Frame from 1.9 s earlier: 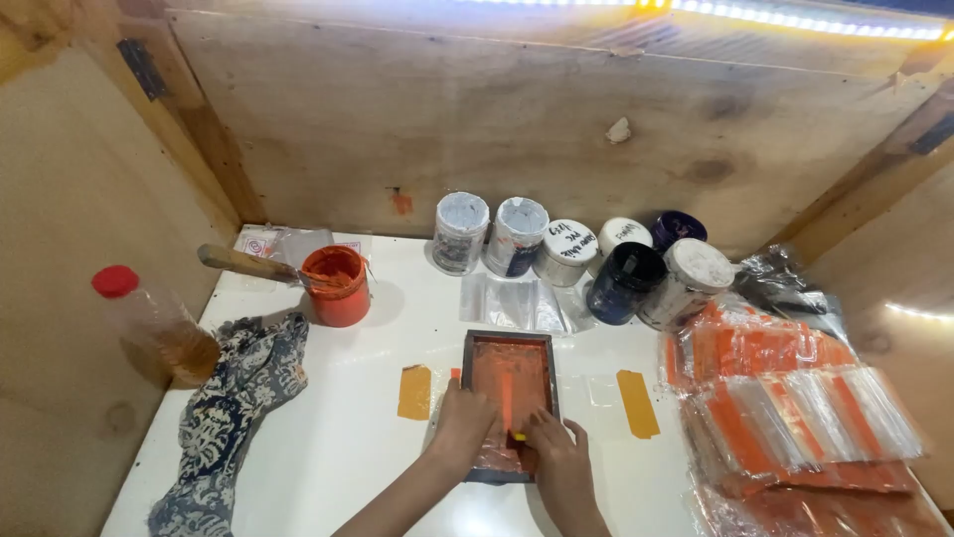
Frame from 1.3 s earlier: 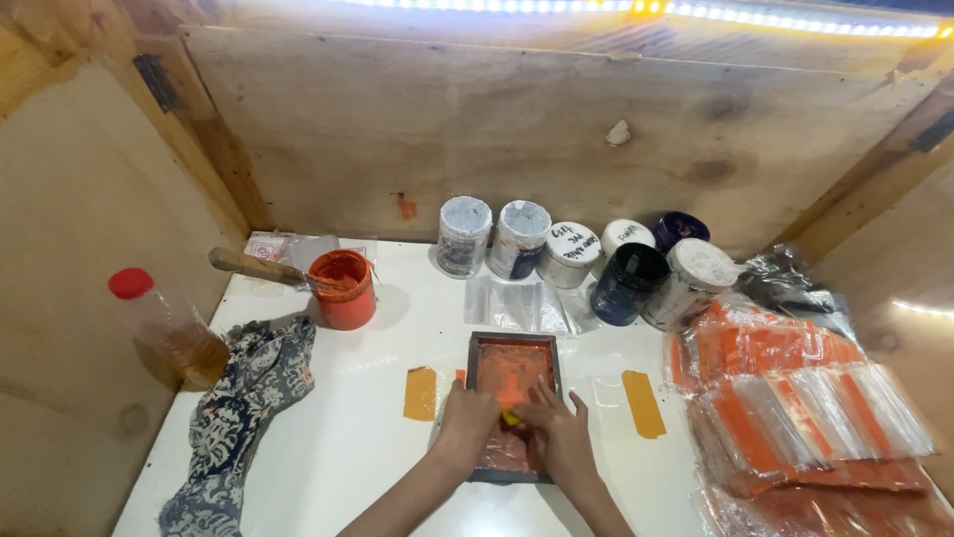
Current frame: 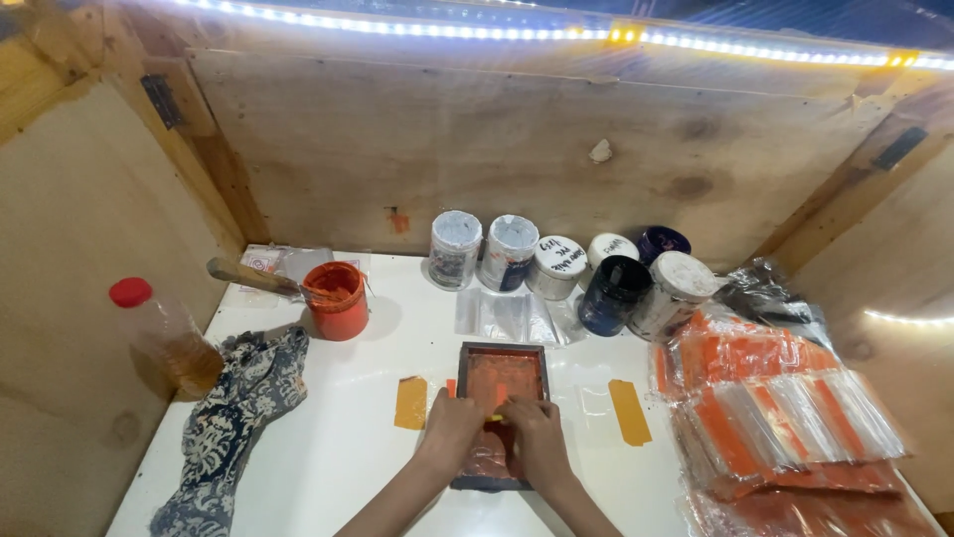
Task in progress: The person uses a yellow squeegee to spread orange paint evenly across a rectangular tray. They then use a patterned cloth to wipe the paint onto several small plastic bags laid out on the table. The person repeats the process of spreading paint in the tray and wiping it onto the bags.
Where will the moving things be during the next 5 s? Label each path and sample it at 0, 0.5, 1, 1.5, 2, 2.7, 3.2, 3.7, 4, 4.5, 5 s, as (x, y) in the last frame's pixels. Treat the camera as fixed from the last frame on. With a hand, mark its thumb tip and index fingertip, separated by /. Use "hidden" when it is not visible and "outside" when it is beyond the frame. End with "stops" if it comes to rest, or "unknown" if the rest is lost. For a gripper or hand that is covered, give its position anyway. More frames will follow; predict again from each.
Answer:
dark rectangular screen-printing frame (tray) with orange paint: (502, 415) (503, 416) (504, 414) (503, 412) (501, 412) (502, 408) (532, 401) (557, 410) stops
small yellow squeegee: (496, 418) (505, 418) (509, 390) (508, 457) (518, 464) (514, 458) (556, 455) (574, 462) (565, 466) stops
left hand: (458, 428)/(464, 437) (459, 436)/(466, 444) (453, 428)/(465, 439) (455, 428)/(463, 436) (395, 432)/(430, 403) (407, 434)/(431, 400) (400, 437)/(428, 399) stops
right hand: (501, 426)/(494, 418) (522, 417)/(508, 404) (511, 399)/(510, 385) (528, 468)/(512, 449) (492, 489)/(499, 465) (487, 479)/(498, 464) (526, 473)/(538, 456) (546, 479)/(555, 458) (537, 484)/(545, 460) stops

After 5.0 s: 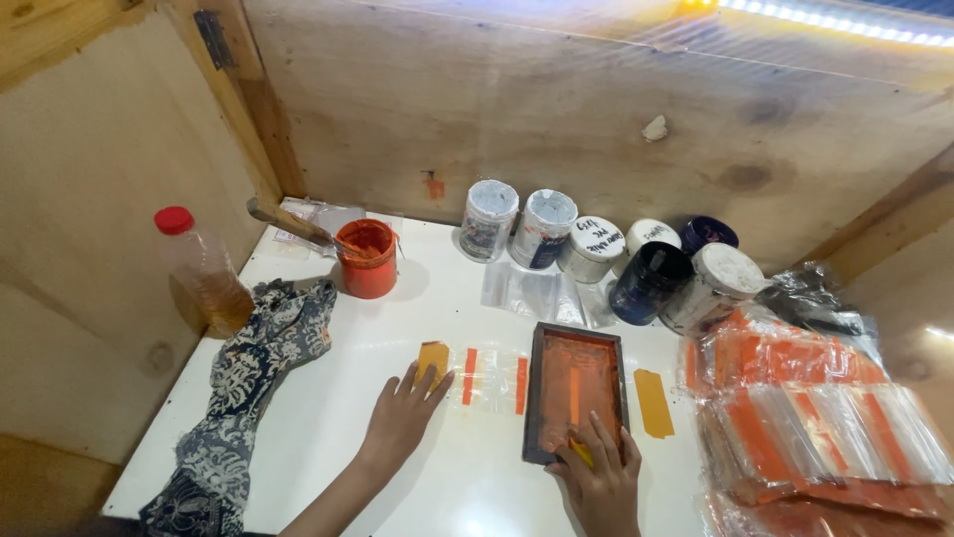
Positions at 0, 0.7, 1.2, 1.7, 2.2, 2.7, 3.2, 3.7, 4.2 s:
small yellow squeegee: (580, 450) (579, 449) (588, 452) (584, 457) (587, 457) (579, 388) (568, 368) (566, 403) (581, 405)
left hand: (415, 407)/(449, 375) (414, 409)/(449, 375) (413, 404)/(440, 366) (554, 466)/(549, 374) (544, 469)/(537, 403) (545, 477)/(545, 398) (544, 473)/(540, 398) (545, 476)/(551, 394) (545, 474)/(541, 403)
right hand: (548, 465)/(559, 445) (547, 465)/(558, 445) (554, 466)/(567, 436) (585, 442)/(608, 446) (591, 476)/(588, 455) (597, 395)/(587, 384) (591, 384)/(573, 362) (579, 419)/(571, 395) (604, 411)/(588, 399)

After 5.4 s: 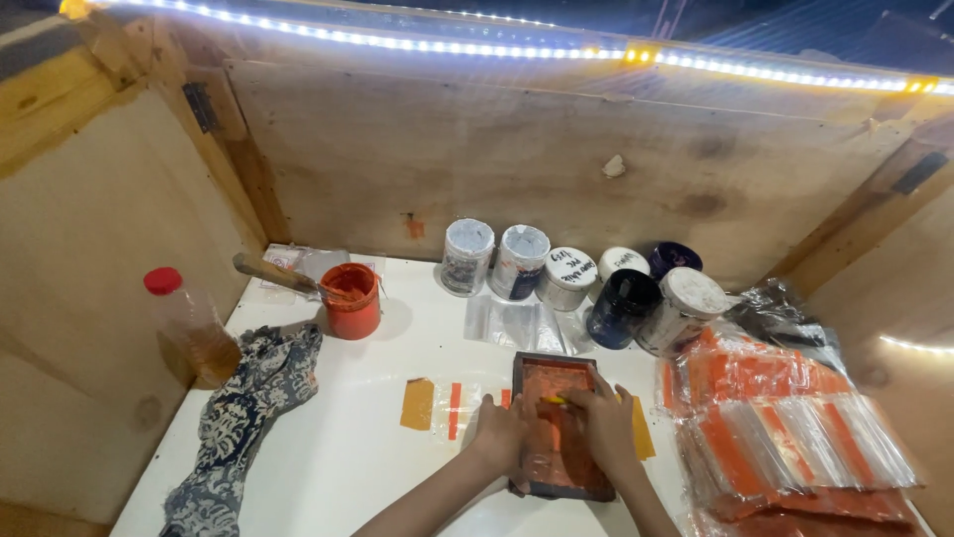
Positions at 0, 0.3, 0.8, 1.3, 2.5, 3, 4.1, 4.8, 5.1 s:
small yellow squeegee: (556, 400) (546, 432) (558, 386) (555, 464) (568, 442) (553, 388) (548, 375) (558, 465) (565, 383)
right hand: (565, 407)/(561, 396) (558, 453)/(551, 425) (574, 390)/(562, 383) (576, 482)/(557, 457) (591, 453)/(576, 437) (564, 395)/(554, 381) (554, 379)/(546, 368) (569, 476)/(564, 464) (565, 389)/(570, 382)

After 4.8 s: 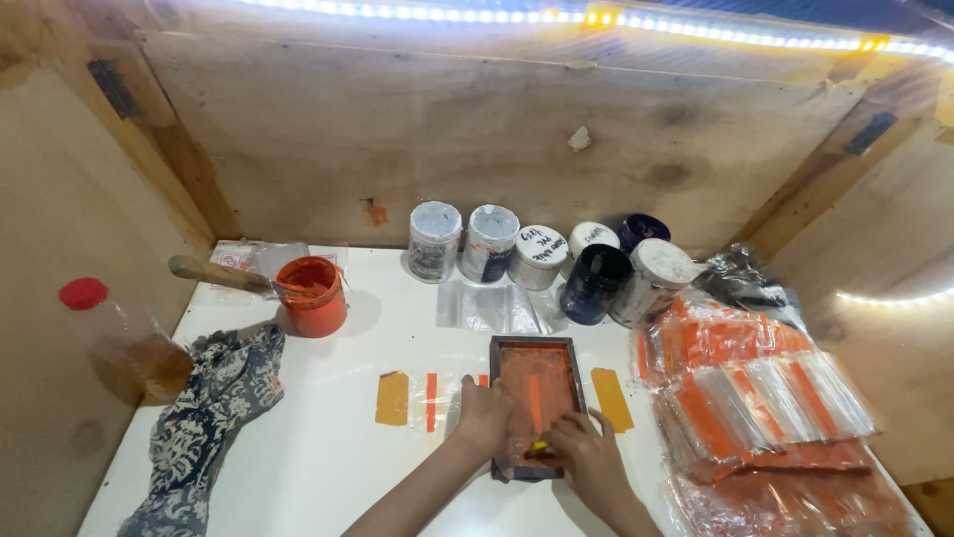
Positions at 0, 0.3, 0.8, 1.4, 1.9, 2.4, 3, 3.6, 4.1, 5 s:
small yellow squeegee: (540, 446) (542, 364) (552, 431) (531, 385) (538, 416) (534, 396) (537, 421) (536, 420) (535, 421) (536, 361)
left hand: (515, 485)/(507, 401) (516, 485)/(507, 401) (514, 482)/(508, 397) (513, 486)/(503, 401) (515, 481)/(503, 399) (516, 479)/(503, 409) (511, 474)/(505, 395) (501, 425)/(501, 392) (509, 431)/(504, 390) (514, 487)/(497, 413)
right hand: (552, 456)/(546, 445) (543, 369)/(547, 363) (574, 451)/(558, 423) (544, 396)/(532, 382) (562, 431)/(547, 409) (538, 404)/(534, 397) (538, 433)/(540, 421) (539, 432)/(538, 424) (543, 430)/(540, 425) (541, 372)/(536, 364)

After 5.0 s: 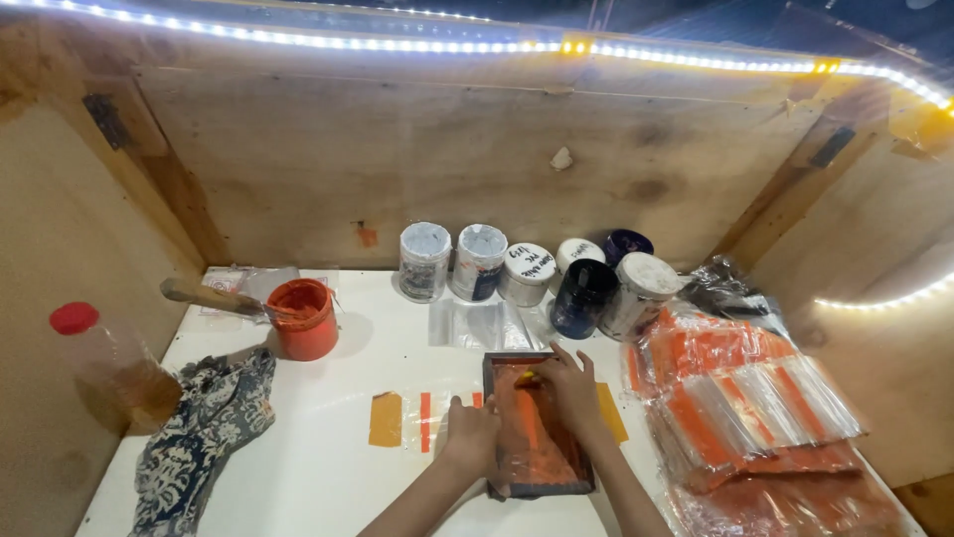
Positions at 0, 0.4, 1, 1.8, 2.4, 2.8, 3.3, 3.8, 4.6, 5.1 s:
dark rectangular screen-printing frame (tray) with orange paint: (534, 422) (529, 423) (532, 423) (530, 423) (533, 421) (534, 423) (538, 423) (542, 415) (590, 416) (587, 416)
small yellow squeegee: (528, 376) (529, 423) (535, 392) (535, 450) (523, 400) (537, 474) (535, 473) (552, 471) (598, 470) (592, 474)
left hand: (510, 503)/(491, 429) (509, 504)/(495, 425) (509, 502)/(494, 420) (510, 501)/(497, 421) (511, 500)/(497, 422) (515, 500)/(505, 415) (510, 499)/(459, 428) (510, 511)/(458, 431) (504, 516)/(454, 426) (502, 516)/(468, 425)
right hand: (533, 387)/(528, 379) (529, 437)/(532, 419) (559, 396)/(545, 388) (552, 470)/(541, 445) (543, 407)/(526, 393) (563, 488)/(540, 473) (500, 507)/(515, 473) (528, 485)/(534, 471) (569, 486)/(579, 468) (563, 487)/(573, 470)

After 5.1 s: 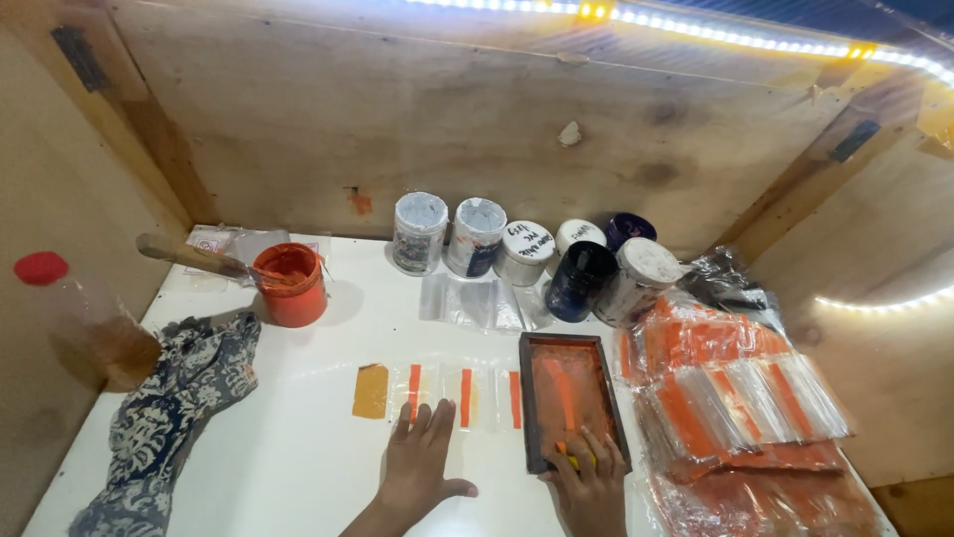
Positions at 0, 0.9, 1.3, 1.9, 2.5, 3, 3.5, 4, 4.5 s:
small yellow squeegee: (571, 459) (569, 458) (570, 457) (557, 357) (561, 408) (569, 444) (564, 431) (567, 372) (557, 426)
left hand: (479, 495)/(450, 403) (484, 496)/(465, 408) (548, 477)/(533, 388) (542, 485)/(533, 399) (544, 485)/(531, 413) (547, 483)/(541, 410) (547, 483)/(542, 408) (541, 484)/(542, 416) (541, 479)/(536, 413)
right hand: (541, 471)/(553, 454) (538, 476)/(550, 456) (581, 479)/(576, 458) (572, 361)/(565, 355) (583, 424)/(568, 406) (591, 454)/(577, 437) (584, 449)/(567, 433) (569, 378)/(570, 376) (555, 454)/(565, 431)

